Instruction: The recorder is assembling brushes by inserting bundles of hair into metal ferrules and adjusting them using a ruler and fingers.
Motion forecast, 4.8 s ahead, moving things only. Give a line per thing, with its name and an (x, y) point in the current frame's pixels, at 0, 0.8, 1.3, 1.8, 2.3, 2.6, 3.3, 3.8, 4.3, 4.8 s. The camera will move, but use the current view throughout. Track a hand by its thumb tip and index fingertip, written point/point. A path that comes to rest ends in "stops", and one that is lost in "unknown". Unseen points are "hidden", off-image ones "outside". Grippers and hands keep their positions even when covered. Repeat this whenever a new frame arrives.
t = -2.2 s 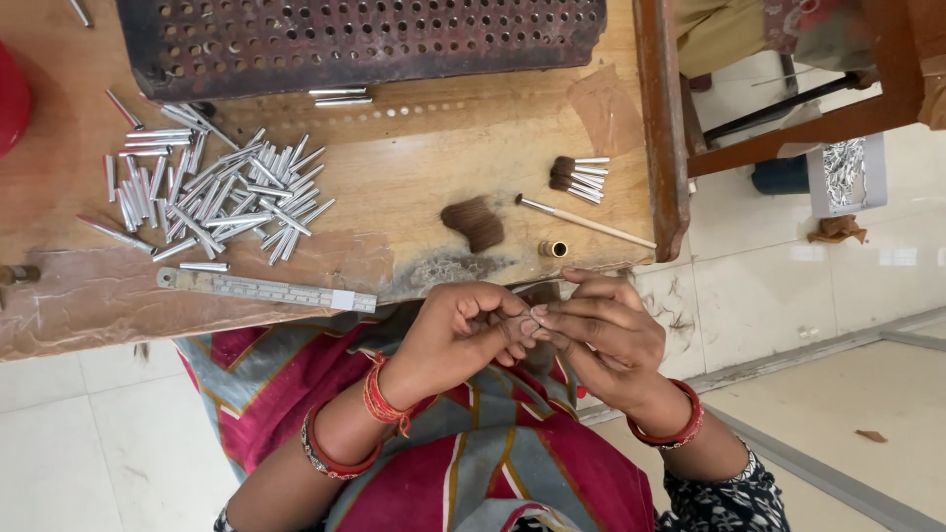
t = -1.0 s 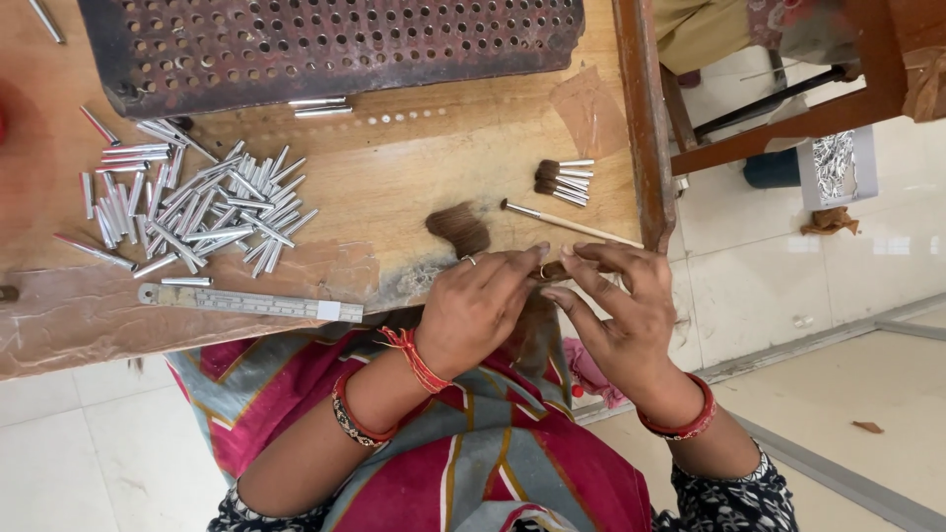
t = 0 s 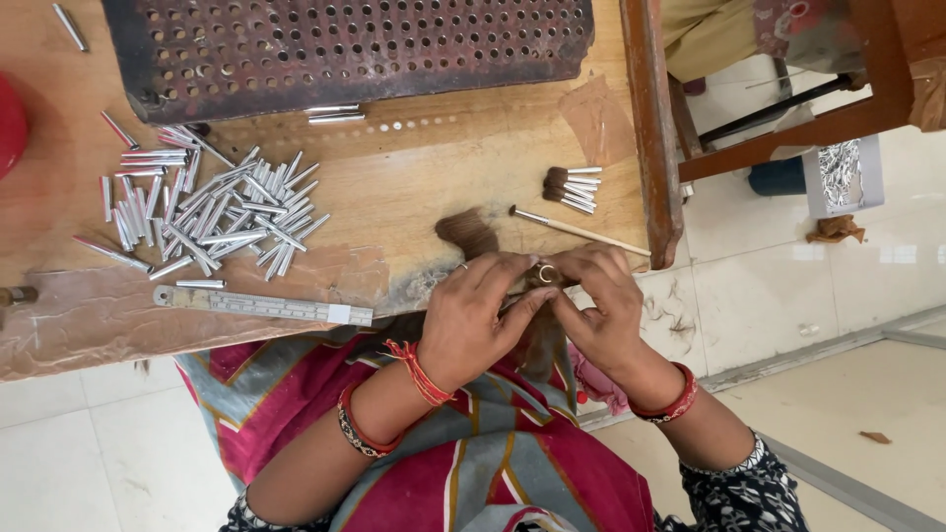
small tuft of brown hair: (547, 275) (547, 280) (547, 283) (532, 311) (517, 315) (519, 327) (507, 321) (518, 332) (527, 334) (519, 323)
silver metal ferrule: hidden hidden hidden hidden hidden hidden hidden (465, 321) (513, 326) (506, 315)
left hand: (543, 292)/(529, 259) (530, 284)/(528, 259) (533, 305)/(533, 289) (521, 315)/(529, 320) (512, 324)/(514, 319) (515, 332)/(519, 331) (290, 281)/(270, 276) (460, 320)/(461, 295) (494, 314)/(496, 309) (490, 305)/(483, 296)
right hand: (554, 285)/(552, 259) (541, 278)/(542, 254) (565, 283)/(562, 273) (551, 316)/(544, 308) (541, 329)/(536, 302) (536, 341)/(528, 318) (527, 327)/(521, 315) (535, 335)/(528, 323) (539, 337)/(539, 324) (532, 327)/(525, 309)

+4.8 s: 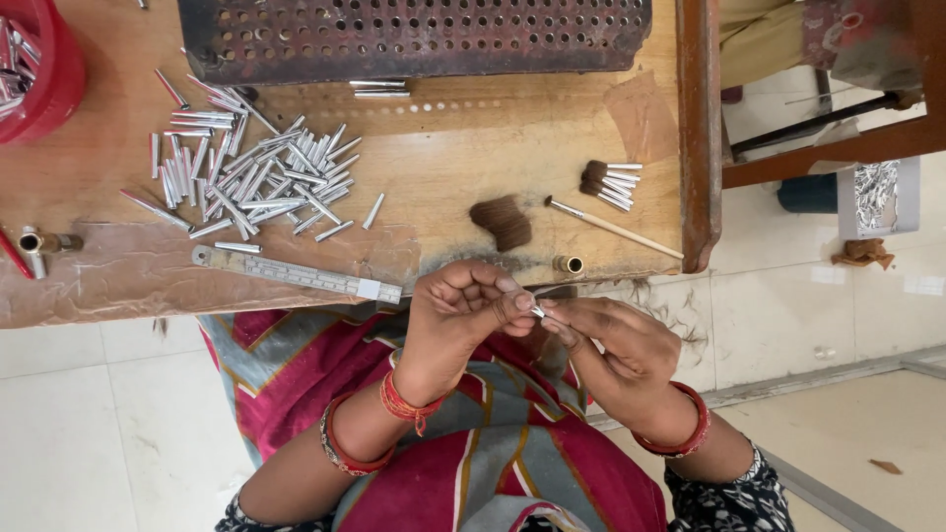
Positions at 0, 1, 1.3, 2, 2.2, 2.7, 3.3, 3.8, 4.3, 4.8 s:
wooden-handled brush: (613, 228) (613, 228) (613, 228) (613, 228) (613, 228) (608, 283) (583, 300) (612, 227) stops
small tuft of brown hair: (547, 318) (546, 316) (556, 323) hidden hidden hidden hidden (530, 269) (529, 283) (528, 297)
silver metal ferrule: (534, 309) (528, 307) (537, 315) (543, 309) (533, 300) (492, 257) (512, 268) (521, 274) (540, 289) (535, 295)
left hand: (518, 297)/(512, 288) (511, 301)/(504, 289) (522, 312)/(520, 297) (522, 308)/(519, 295) (526, 306)/(525, 289) (492, 261)/(496, 248) (509, 274)/(507, 259) (522, 291)/(518, 273) (540, 308)/(533, 292) (529, 309)/(513, 280)
right hand: (560, 323)/(556, 304) (550, 347)/(568, 281) (557, 336)/(559, 306) (548, 334)/(558, 298) (552, 319)/(555, 297) (591, 288)/(591, 273) (572, 308)/(567, 291) (567, 273)/(568, 254) (551, 290)/(555, 283) (541, 307)/(545, 289)

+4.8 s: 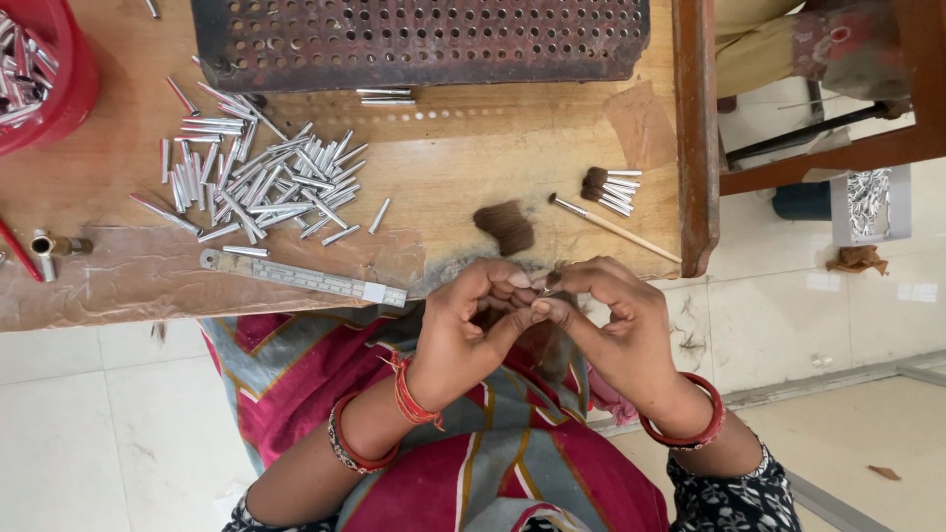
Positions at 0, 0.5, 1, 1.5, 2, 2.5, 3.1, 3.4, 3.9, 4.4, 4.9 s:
small tuft of brown hair: (535, 296) (464, 303) (402, 303) (422, 297) (598, 201) (595, 193) stops
silver metal ferrule: (542, 294) (485, 309) (425, 308) (445, 303) (620, 214) (620, 206) stops
small tuft of brown hair: hidden hidden hidden hidden hidden hidden hidden (525, 280) (517, 272) (529, 306) (556, 315)
left hand: (535, 309)/(520, 279) (411, 321)/(402, 302) (349, 320)/(352, 293) (380, 317)/(361, 293) (510, 236)/(500, 202) (518, 255)/(522, 205) (525, 265)/(527, 212) (513, 238)/(518, 188) (467, 269)/(451, 250) (514, 315)/(516, 306) (545, 321)/(552, 321)
right hand: (547, 307)/(552, 289) (496, 321)/(490, 300) (437, 320)/(423, 305) (465, 313)/(453, 296) (622, 238)/(627, 215) (544, 285)/(539, 271) (544, 288)/(540, 275) (542, 291)/(540, 278) (542, 303)/(526, 280) (541, 325)/(537, 312) (574, 330)/(572, 315)

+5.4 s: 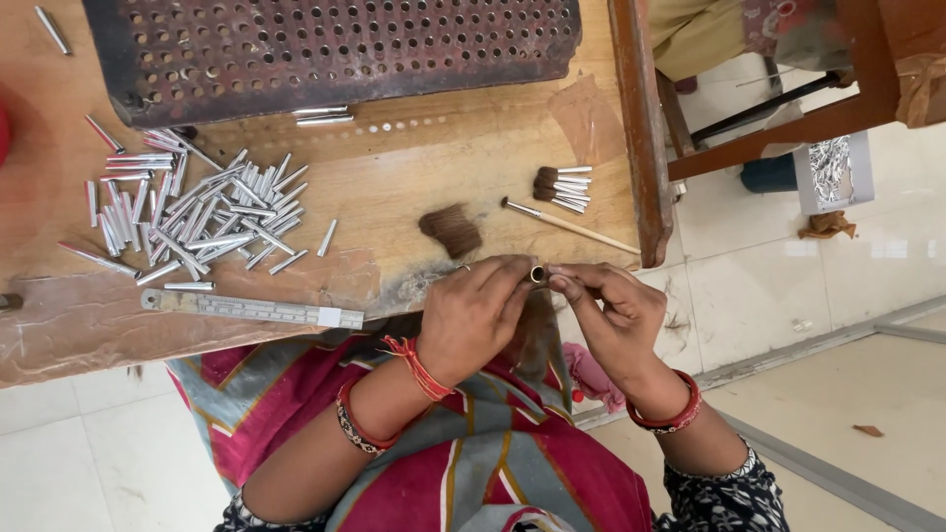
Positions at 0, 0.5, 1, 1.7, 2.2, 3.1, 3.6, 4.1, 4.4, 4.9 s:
small tuft of brown hair: (545, 276) hidden hidden (531, 273) (533, 271) (534, 310) (529, 319) (504, 331) (498, 329) (495, 322)
left hand: (526, 288)/(527, 262) (519, 294)/(531, 268) (523, 300)/(524, 242) (532, 295)/(514, 263) (518, 285)/(517, 262) (520, 321)/(534, 325) (504, 323)/(513, 320) (497, 338)/(504, 332) (493, 336)/(495, 340) (330, 258)/(323, 247)
right hand: (561, 278)/(561, 267) (544, 294)/(547, 263) (543, 306)/(552, 268) (539, 290)/(544, 262) (533, 295)/(534, 254) (548, 314)/(543, 306) (561, 317)/(553, 308) (523, 343)/(510, 321) (511, 340)/(505, 327) (520, 329)/(508, 316)

